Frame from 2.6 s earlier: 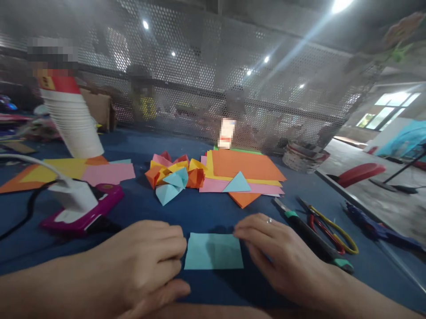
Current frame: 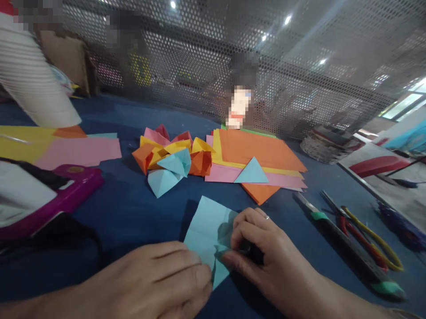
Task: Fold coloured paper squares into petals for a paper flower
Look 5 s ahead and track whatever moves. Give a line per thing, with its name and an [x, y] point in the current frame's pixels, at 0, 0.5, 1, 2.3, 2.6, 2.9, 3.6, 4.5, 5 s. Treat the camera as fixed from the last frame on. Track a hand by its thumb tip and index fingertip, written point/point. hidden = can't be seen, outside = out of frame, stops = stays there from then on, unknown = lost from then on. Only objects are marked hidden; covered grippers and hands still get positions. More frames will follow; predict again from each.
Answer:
light blue paper square: [210, 239] [209, 240] [209, 236] [217, 244] [221, 244] [226, 245] [224, 242] [223, 240] [221, 239]
left hand: [202, 301]/[213, 297] outside/[207, 298] [205, 306]/[221, 285] [163, 259]/[215, 275] [187, 250]/[209, 277] [216, 249]/[213, 266] [211, 252]/[212, 251] [209, 237]/[196, 238] [201, 226]/[201, 209]
right hand: [225, 250]/[238, 255] [224, 251]/[238, 253] [227, 251]/[238, 256] [251, 255]/[226, 268] [243, 289]/[216, 293] [248, 292]/[219, 293] [251, 289]/[214, 279] [242, 303]/[209, 291] [242, 309]/[212, 290]

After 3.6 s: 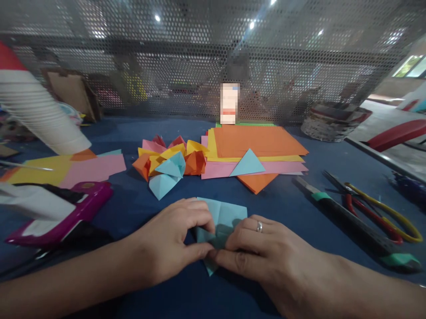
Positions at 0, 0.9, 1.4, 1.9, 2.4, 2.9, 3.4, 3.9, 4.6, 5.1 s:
light blue paper square: [219, 230] [218, 229] [215, 227] [216, 229] [215, 224] [216, 229] [216, 226] [218, 224] [225, 250] [220, 245]
left hand: [209, 241]/[208, 239] [206, 228]/[193, 229] [198, 219]/[196, 204] [186, 211]/[200, 205] [206, 272]/[221, 262] [183, 245]/[201, 227] [204, 278]/[225, 262] [210, 277]/[230, 266] [210, 290]/[220, 284] [208, 307]/[228, 299]
right hand: [245, 269]/[209, 262] [237, 281]/[207, 273] [233, 285]/[208, 272] [220, 265]/[208, 266] [230, 287]/[207, 280] [231, 289]/[205, 283] [245, 255]/[218, 261] [251, 211]/[238, 217] [250, 276]/[243, 278] [230, 254]/[241, 254]

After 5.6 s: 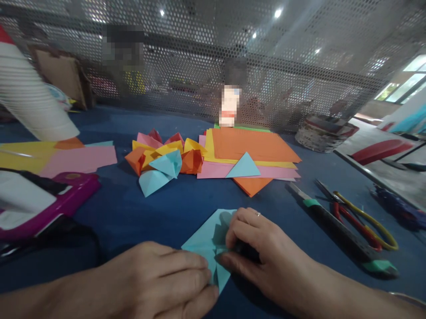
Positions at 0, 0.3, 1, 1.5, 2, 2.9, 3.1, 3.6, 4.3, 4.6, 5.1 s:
light blue paper square: [213, 246] [213, 244] [216, 242] [217, 244] [217, 245] [226, 249] [220, 227] [219, 243] [212, 241] [209, 238] [209, 237]
left hand: [201, 318]/[221, 298] outside/[231, 286] [205, 315]/[229, 291] [211, 311]/[227, 296] [207, 315]/[224, 298] [211, 309]/[220, 297] [205, 297]/[214, 274] [209, 268]/[213, 263] [211, 292]/[212, 274] [206, 296]/[206, 278] [205, 292]/[207, 277]
right hand: [224, 253]/[234, 256] [224, 253]/[233, 255] [225, 270]/[231, 244] [242, 243]/[234, 221] [227, 263]/[228, 221] [254, 219]/[240, 225] [260, 228]/[234, 216] [241, 263]/[233, 274] [230, 273]/[230, 275] [218, 245]/[230, 248] [217, 241]/[227, 246]

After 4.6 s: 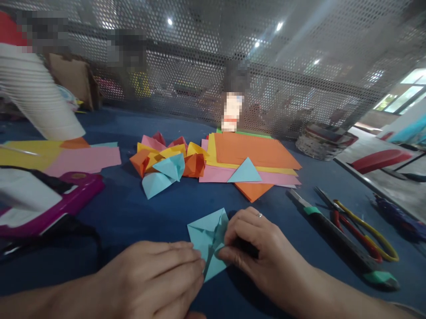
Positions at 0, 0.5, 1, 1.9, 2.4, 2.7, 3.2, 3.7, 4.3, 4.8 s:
light blue paper square: [210, 243] [210, 242] [210, 242] [213, 238] [213, 239] [214, 240] [214, 239] [214, 243] [218, 245] [225, 222]
right hand: [219, 250]/[231, 254] [218, 246]/[228, 252] [218, 244]/[226, 248] [228, 247]/[226, 238] [245, 248]/[225, 239] [248, 248]/[226, 237] [230, 253]/[227, 239] [233, 246]/[228, 238] [225, 269]/[237, 230] [237, 230]/[245, 238]

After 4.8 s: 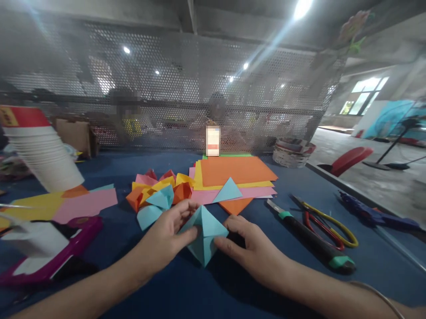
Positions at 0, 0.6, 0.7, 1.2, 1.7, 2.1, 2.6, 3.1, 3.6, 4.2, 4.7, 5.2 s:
light blue paper square: [204, 235] [207, 264] [207, 263] [201, 271] [196, 266] [196, 282] [197, 285] [199, 288] [198, 290] [200, 294] [202, 297] [197, 292]
left hand: [205, 225]/[209, 210] [202, 240]/[211, 238] [206, 242]/[212, 236] [208, 246]/[212, 257] [206, 242]/[220, 244] [207, 242]/[216, 246] [208, 244]/[212, 250] [208, 250]/[210, 255] [207, 252]/[206, 257] [215, 254]/[206, 264] [214, 248]/[204, 266] [209, 230]/[207, 250]
right hand: [215, 240]/[224, 247] [217, 247]/[227, 248] [216, 248]/[226, 249] [209, 256]/[222, 258] [207, 258]/[219, 270] [207, 254]/[223, 270] [207, 259]/[225, 271] [212, 260]/[229, 273] [213, 265]/[230, 273] [214, 268]/[226, 278] [214, 269]/[223, 281] [213, 265]/[231, 278]

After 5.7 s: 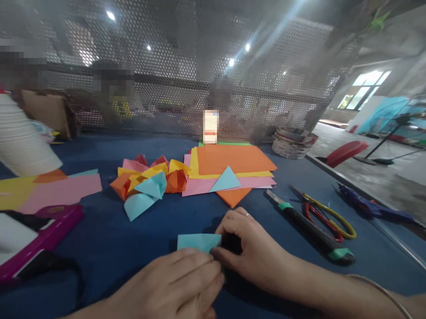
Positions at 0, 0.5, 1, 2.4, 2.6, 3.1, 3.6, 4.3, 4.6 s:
light blue paper square: [199, 247] [206, 258] [204, 245] [205, 246] [204, 247] [205, 248] [205, 249] [203, 252] [202, 252]
left hand: [214, 296]/[226, 286] [209, 316]/[220, 307] [210, 291]/[215, 281] [208, 292]/[214, 288] [209, 301]/[213, 293] [211, 306]/[213, 297] [212, 301]/[218, 293] [193, 252]/[171, 279] [196, 263]/[170, 274]
right hand: [219, 249]/[221, 249] [229, 260]/[237, 255] [221, 259]/[229, 256] [236, 245]/[217, 213] [231, 251]/[216, 214] [218, 268]/[215, 214] [230, 248]/[216, 216] [220, 256]/[206, 244] [221, 257]/[201, 260]

